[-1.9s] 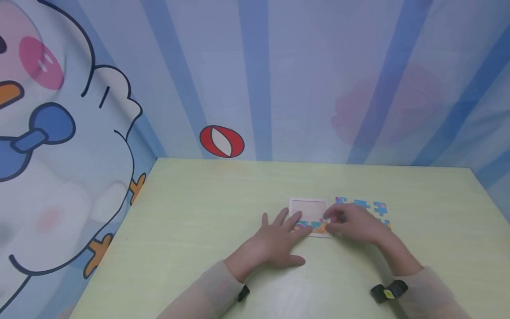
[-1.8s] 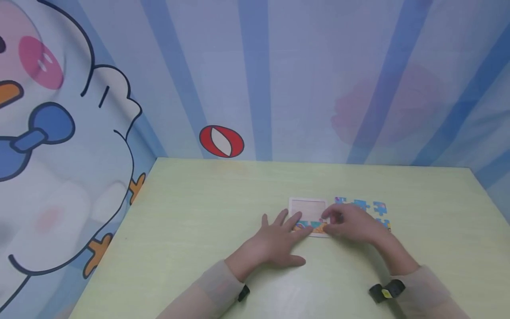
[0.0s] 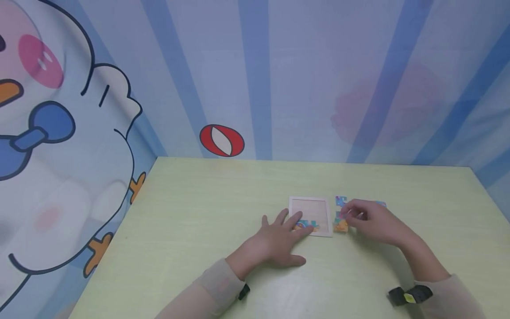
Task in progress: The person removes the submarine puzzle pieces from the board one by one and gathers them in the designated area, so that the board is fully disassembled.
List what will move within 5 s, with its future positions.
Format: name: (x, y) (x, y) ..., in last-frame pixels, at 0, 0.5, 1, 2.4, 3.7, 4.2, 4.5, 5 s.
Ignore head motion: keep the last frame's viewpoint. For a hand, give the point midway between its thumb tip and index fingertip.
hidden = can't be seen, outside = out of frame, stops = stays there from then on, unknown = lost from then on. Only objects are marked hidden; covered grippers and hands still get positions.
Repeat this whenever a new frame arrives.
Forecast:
orange and teal corner puzzle piece: (340, 225) (374, 236) (388, 242) hidden (387, 241) stops
teal edge puzzle piece: (311, 225) (311, 225) (311, 225) (311, 225) (310, 227) (310, 226) (314, 224) (341, 224)
right hand: (336, 213) (364, 222) (377, 228) (331, 216) (309, 223) (310, 221) (314, 218) (339, 216)

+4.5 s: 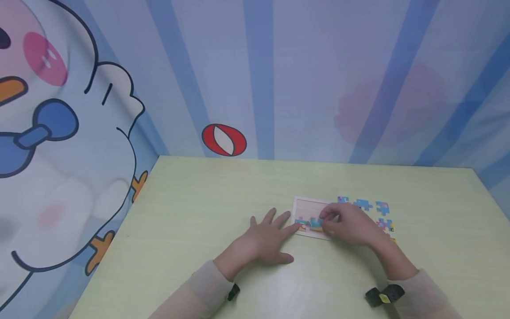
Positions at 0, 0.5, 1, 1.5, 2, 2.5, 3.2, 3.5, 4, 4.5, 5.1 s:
teal edge puzzle piece: (316, 224) (344, 224) (363, 233) (365, 237) (365, 237) (363, 237) hidden hidden hidden hidden hidden
blue and orange puzzle piece with pink tab: (300, 223) (300, 223) (300, 223) (300, 223) (300, 223) (300, 223) (300, 223) (300, 225) (301, 225) (309, 222) (339, 228)
right hand: (316, 218) (341, 216) (357, 224) (361, 229) (359, 227) (340, 219) (304, 217) (298, 217) (300, 217) (307, 211) (334, 215)

